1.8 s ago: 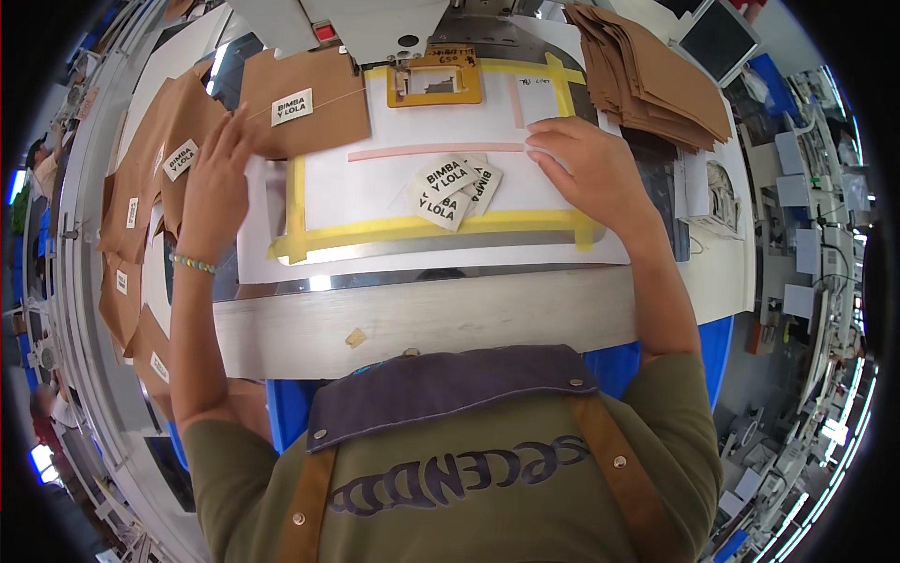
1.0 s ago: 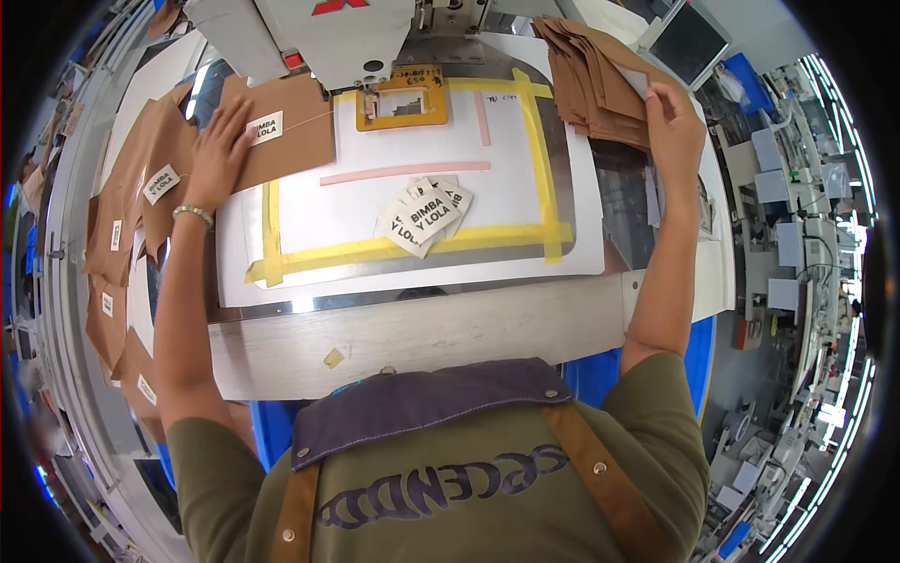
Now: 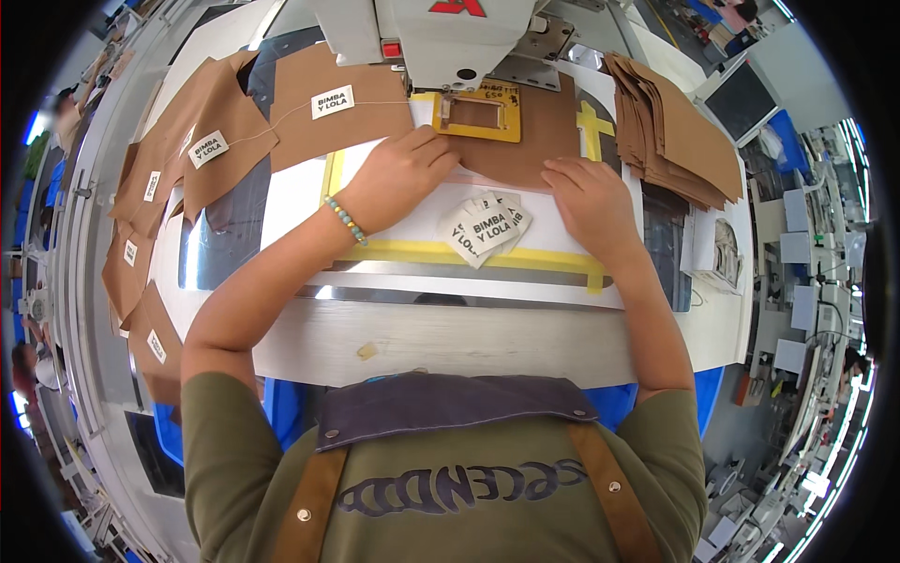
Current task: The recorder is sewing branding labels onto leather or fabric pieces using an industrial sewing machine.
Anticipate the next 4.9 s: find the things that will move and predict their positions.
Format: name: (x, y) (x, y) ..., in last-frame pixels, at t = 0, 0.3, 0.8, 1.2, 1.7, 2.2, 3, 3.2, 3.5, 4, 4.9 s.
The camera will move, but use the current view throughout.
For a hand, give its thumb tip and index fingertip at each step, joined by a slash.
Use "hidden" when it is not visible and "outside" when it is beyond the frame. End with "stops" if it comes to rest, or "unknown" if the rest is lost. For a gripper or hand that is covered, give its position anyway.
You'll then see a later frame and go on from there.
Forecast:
brown fabric panel: (513, 138) (468, 147) (473, 146) (475, 145) (475, 145) (475, 145) (475, 145) (475, 145) (475, 145) (475, 145) (459, 141)
white BIMBA Y LOLA label: (489, 228) (489, 228) (489, 228) (489, 228) (489, 228) (489, 228) (467, 200) (481, 143) (475, 116) (474, 117) (458, 120)
left hand: (433, 172)/(450, 158) (384, 174)/(402, 157) (395, 210)/(406, 162) (393, 200)/(401, 152) (397, 216)/(406, 163) (393, 203)/(403, 157) (459, 212)/(465, 187) (441, 176)/(444, 153) (430, 161)/(443, 131) (440, 157)/(455, 124) (404, 153)/(416, 117)
right hand: (558, 188)/(548, 174) (536, 186)/(530, 152) (539, 213)/(543, 164) (538, 216)/(533, 167) (537, 218)/(531, 173) (519, 233)/(507, 202) (483, 197)/(474, 182) (492, 136)/(486, 129) (486, 105)/(479, 98) (513, 134)/(496, 123) (483, 138)/(452, 130)

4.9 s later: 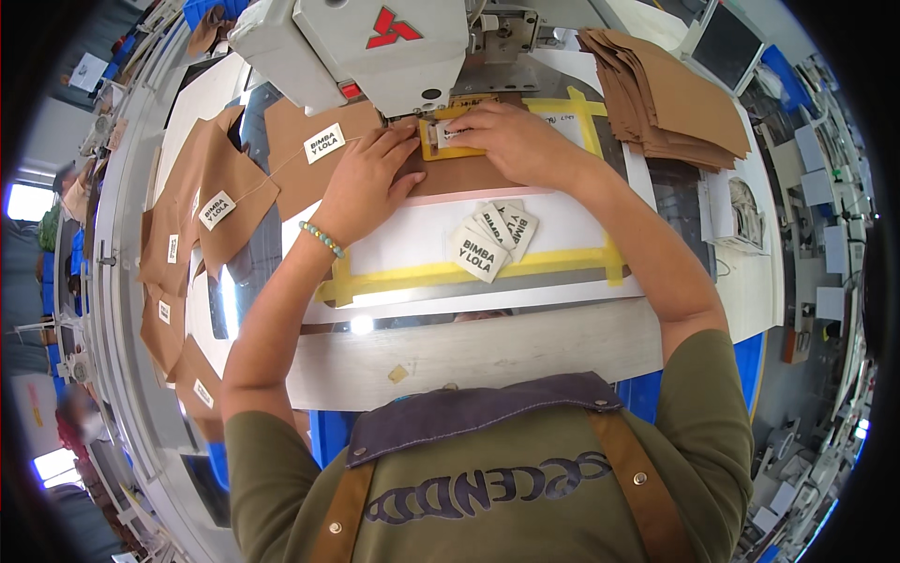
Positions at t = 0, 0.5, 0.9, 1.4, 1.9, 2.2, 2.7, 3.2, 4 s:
brown fabric panel: (461, 158) (467, 140) (468, 137) (465, 135) (451, 150) (467, 148) (459, 147) (448, 136) (476, 140)
white BIMBA Y LOLA label: (457, 134) (460, 119) (459, 114) (457, 118) (437, 127) (460, 126) (446, 124) (437, 116) (471, 127)
left hand: (411, 177)/(415, 139) (407, 165)/(404, 131) (409, 167)/(412, 130) (420, 173)/(424, 134) (445, 166)/(449, 139) (454, 163)/(460, 139) (444, 162)/(455, 133) (420, 162)/(415, 127) (411, 156)/(415, 140)
right hand: (486, 146)/(454, 144) (486, 129)/(456, 124) (501, 129)/(477, 117) (561, 99)/(548, 89) (577, 93)/(565, 84) (582, 95)/(573, 87) (575, 98)/(562, 91) (530, 142)/(514, 124) (533, 179)/(532, 162)

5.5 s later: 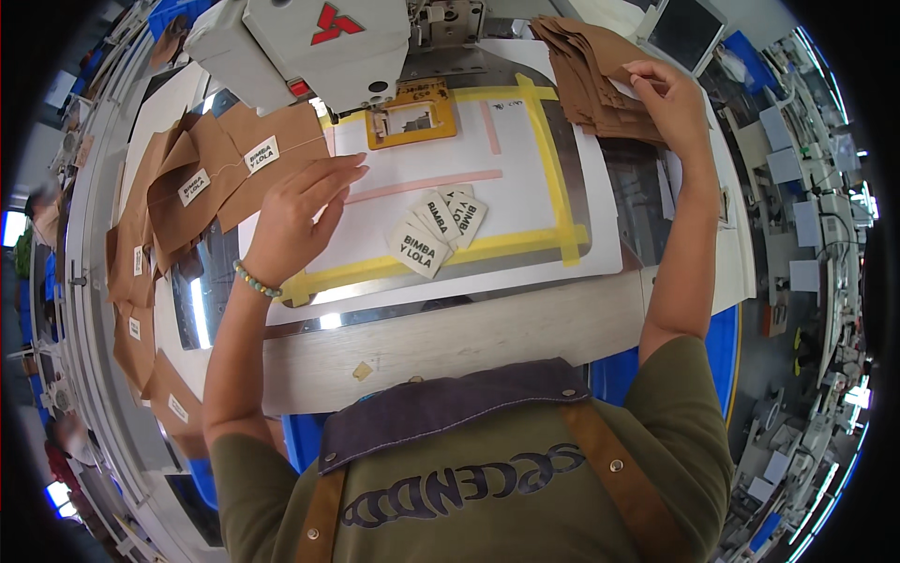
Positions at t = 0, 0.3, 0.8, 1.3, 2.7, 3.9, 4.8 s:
brown fabric panel: (619, 59) (570, 88) (488, 127) (407, 146) stops
white BIMBA Y LOLA label: (437, 217) (437, 217) (437, 217) (437, 217) (437, 217) (436, 214) (427, 193)
left hand: (337, 194)/(360, 173) (425, 187)/(440, 148) (418, 180)/(424, 170) (339, 189)/(351, 175) (345, 223)/(345, 178) (356, 229)/(361, 202) (411, 223)/(415, 191)
right hand: (632, 78)/(629, 71) (531, 121)/(520, 113) (485, 197)/(479, 165) (470, 162)/(465, 124) (503, 203)/(484, 158) (442, 273)/(430, 220) (450, 219)/(430, 195)

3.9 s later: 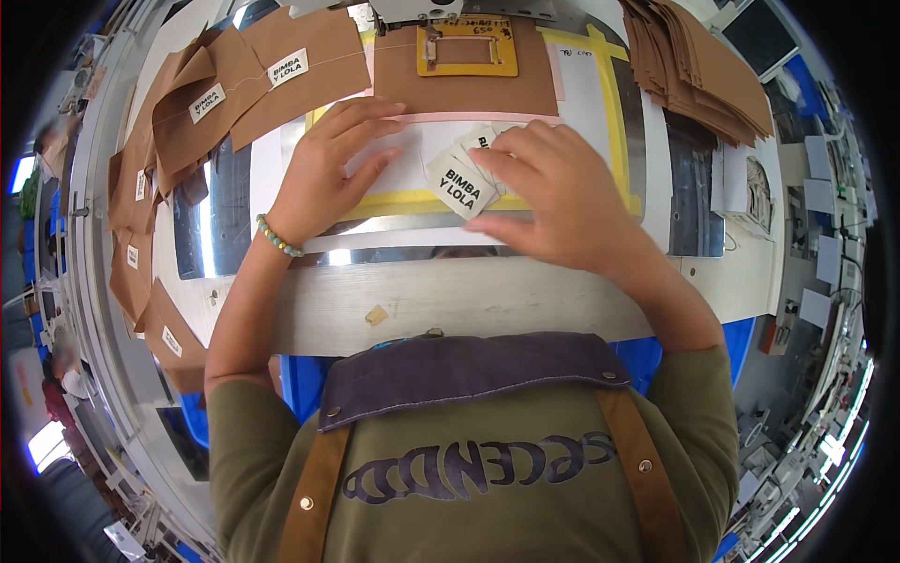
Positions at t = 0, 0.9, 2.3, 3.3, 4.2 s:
white BIMBA Y LOLA label: (485, 152) (477, 127) (465, 49) stops
white BIMBA Y LOLA label: (461, 186) hidden (480, 196) stops
left hand: (388, 156)/(398, 127) (454, 158)/(462, 123) (419, 100)/(432, 65) (429, 100)/(440, 59) (431, 97)/(439, 60)
right hand: (483, 219)/(478, 157) (502, 160)/(483, 128) (471, 32)/(467, 27) (518, 69)/(493, 65) (499, 65)/(474, 57)

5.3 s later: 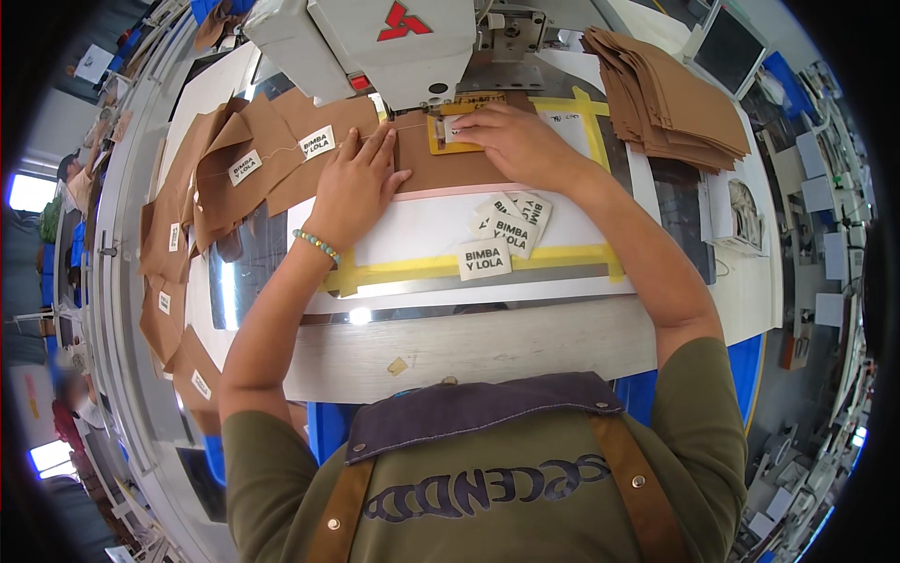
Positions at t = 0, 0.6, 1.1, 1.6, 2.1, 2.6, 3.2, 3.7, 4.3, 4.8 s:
brown fabric panel with label: (242, 169) (242, 169) (242, 169) (242, 169) (242, 169) (242, 169) (242, 169) (242, 169) (242, 169) (190, 181)
brown fabric panel: (321, 144) (330, 131) (336, 130) (336, 130) (336, 130) (336, 130) (336, 130) (336, 130) (336, 130) (212, 176)
brown fabric panel: (464, 155) (452, 136) (470, 130) (461, 146) (461, 147) (457, 142) (439, 134) (445, 133) (449, 153) (293, 148)
white BIMBA Y LOLA label: (318, 142) (319, 125) (336, 129) (336, 129) (336, 129) (336, 129) (336, 129) (336, 129) (336, 129) (199, 193)
white BIMBA Y LOLA label: (463, 129) (454, 113) (464, 112) (447, 123) (448, 126) (446, 121) (433, 117) (442, 116) (435, 151) (286, 153)
left hand: (401, 172)/(390, 133) (361, 158)/(339, 125) (401, 181)/(407, 137) (441, 169)/(445, 135) (447, 169)/(454, 137) (441, 161)/(452, 131) (403, 157)/(399, 116) (389, 161)/(392, 125) (365, 181)/(375, 171) (232, 202)/(244, 175)
right hand: (488, 143)/(457, 137) (475, 133)/(454, 119) (537, 101)/(525, 82) (553, 102)/(541, 90) (555, 104)/(544, 93) (554, 105)/(543, 94) (515, 134)/(504, 118) (505, 164)/(499, 135) (536, 176)/(536, 167) (653, 104)/(655, 93)

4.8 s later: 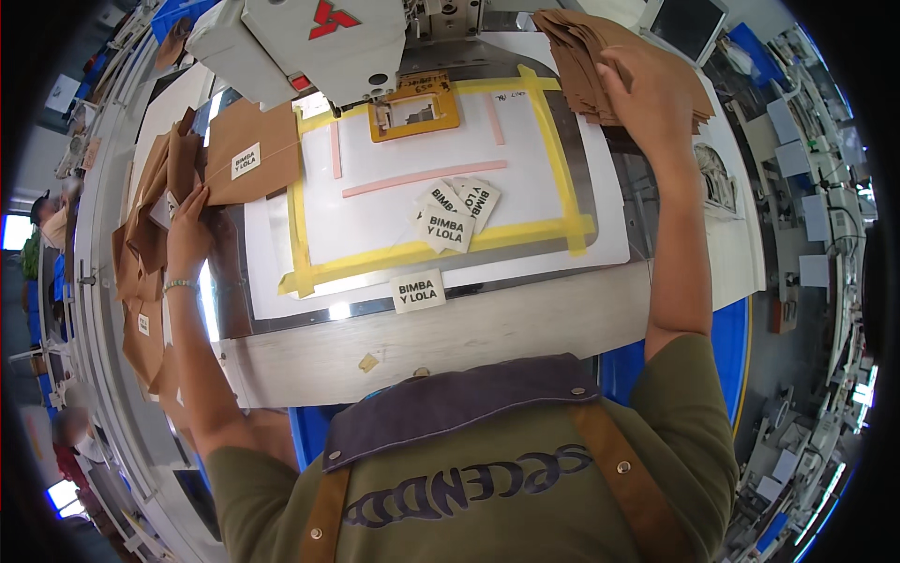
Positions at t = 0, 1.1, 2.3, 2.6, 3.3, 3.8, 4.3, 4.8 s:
brown fabric panel with label: (155, 197) (157, 196) (157, 196) (157, 196) (146, 199) (151, 296) (162, 284) (182, 261)
brown fabric panel: (176, 190) (182, 206) (182, 206) (182, 206) (195, 188) (196, 226) (174, 219) (186, 209)
brown fabric panel: (253, 155) (261, 155) (261, 155) (261, 155) (261, 155) (261, 155) (250, 173) (257, 169)
brown fabric panel: (633, 63) (515, 116) (416, 138) stops
white BIMBA Y LOLA label: (165, 208) (178, 207) (178, 207) (178, 207) (191, 193) (193, 227) (190, 222) (184, 212)
left hand: (197, 214)/(207, 187) (461, 165)/(472, 142) (343, 185)/(350, 154) (361, 214)/(361, 171) (188, 200)/(167, 192) (201, 250)/(185, 289) (197, 226)/(177, 212) (355, 529)/(398, 539)
right hand: (604, 73)/(606, 61) (489, 173)/(488, 163) (501, 170)/(494, 128) (509, 186)/(496, 138) (518, 187)/(496, 145) (518, 181)/(500, 142) (514, 187)/(498, 142) (507, 196)/(496, 148)

